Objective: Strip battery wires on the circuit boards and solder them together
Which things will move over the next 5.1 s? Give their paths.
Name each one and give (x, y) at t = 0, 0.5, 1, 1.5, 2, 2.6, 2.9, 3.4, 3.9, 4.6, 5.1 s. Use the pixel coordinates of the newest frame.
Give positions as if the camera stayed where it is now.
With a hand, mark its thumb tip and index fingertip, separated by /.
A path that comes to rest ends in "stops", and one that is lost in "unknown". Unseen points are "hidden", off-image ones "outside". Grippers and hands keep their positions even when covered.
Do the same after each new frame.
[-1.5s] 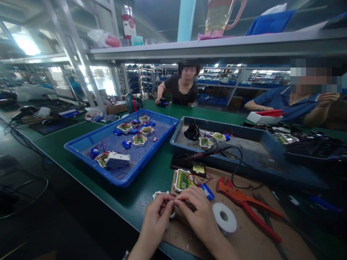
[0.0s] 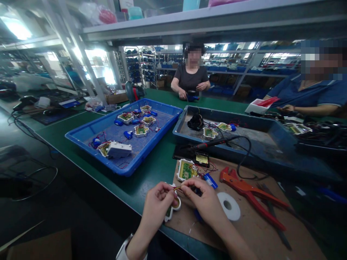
circuit board in white housing with wires: (171, 204) (170, 203) (172, 204) (172, 204) (171, 201) (174, 200) (173, 201) (173, 204) (176, 206) (179, 224) (182, 223)
orange wire stripper: (245, 190) (245, 190) (245, 190) (245, 190) (245, 190) (245, 190) (245, 190) (244, 191) (258, 243) (199, 216) (202, 214)
left hand: (177, 190)/(175, 194) (175, 190)/(172, 193) (178, 190)/(178, 190) (179, 192)/(175, 187) (181, 196)/(182, 191) (183, 201)/(186, 208) (180, 198)/(184, 202) (179, 196)/(181, 200) (181, 195)/(182, 200) (189, 204)/(190, 209) (191, 207)/(193, 215)
right hand: (182, 185)/(182, 188) (182, 188)/(184, 193) (184, 185)/(183, 190) (185, 186)/(183, 183) (185, 191)/(184, 196) (195, 196)/(193, 198) (255, 207)/(262, 190) (262, 211)/(262, 192) outside/(235, 250) (212, 249)/(196, 222) (215, 243)/(200, 209)

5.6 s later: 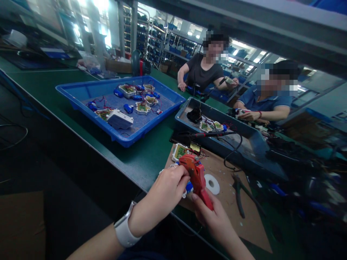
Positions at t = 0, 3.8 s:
circuit board in white housing with wires: (175, 186) (162, 177)
orange wire stripper: (197, 181) (248, 195)
left hand: (187, 176)/(188, 183) (156, 173)/(155, 177)
right hand: (190, 192)/(191, 193) (252, 213)/(248, 205)

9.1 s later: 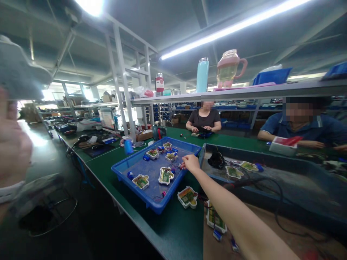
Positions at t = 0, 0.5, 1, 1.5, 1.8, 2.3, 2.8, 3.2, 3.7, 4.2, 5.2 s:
circuit board in white housing with wires: hidden hidden (165, 125) (207, 189) (211, 236) (210, 254) outside outside outside stops
right hand: (176, 156)/(177, 158) (167, 153)/(167, 147) (207, 176)/(201, 161) (255, 226)/(243, 206) outside/(223, 237) outside/(215, 258) (223, 254)/outside (225, 256)/(223, 259) (273, 233)/(262, 224) (233, 255)/(225, 242) (233, 259)/(223, 251)

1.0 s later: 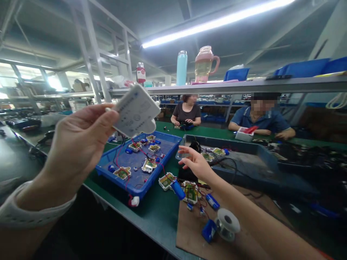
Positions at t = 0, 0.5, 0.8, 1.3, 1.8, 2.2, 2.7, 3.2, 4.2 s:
circuit board in white housing with wires: (136, 110) (180, 169) (184, 206) (184, 220) (187, 223) (194, 230) (196, 234) stops
left hand: (122, 111)/(120, 107) (176, 175)/(173, 167) (177, 221)/(183, 214) (178, 246)/(179, 232) (175, 225)/(180, 218) (193, 225)/(195, 220) (192, 220)/(194, 224) (194, 217)/(197, 222) (193, 217)/(197, 224)
right hand: (182, 159)/(178, 147) (215, 191)/(209, 179) (201, 222)/(194, 204) (195, 228)/(188, 222) (193, 218)/(192, 222) (195, 218)/(193, 221) (228, 195)/(222, 191) (200, 215)/(195, 208) (199, 219)/(193, 215)

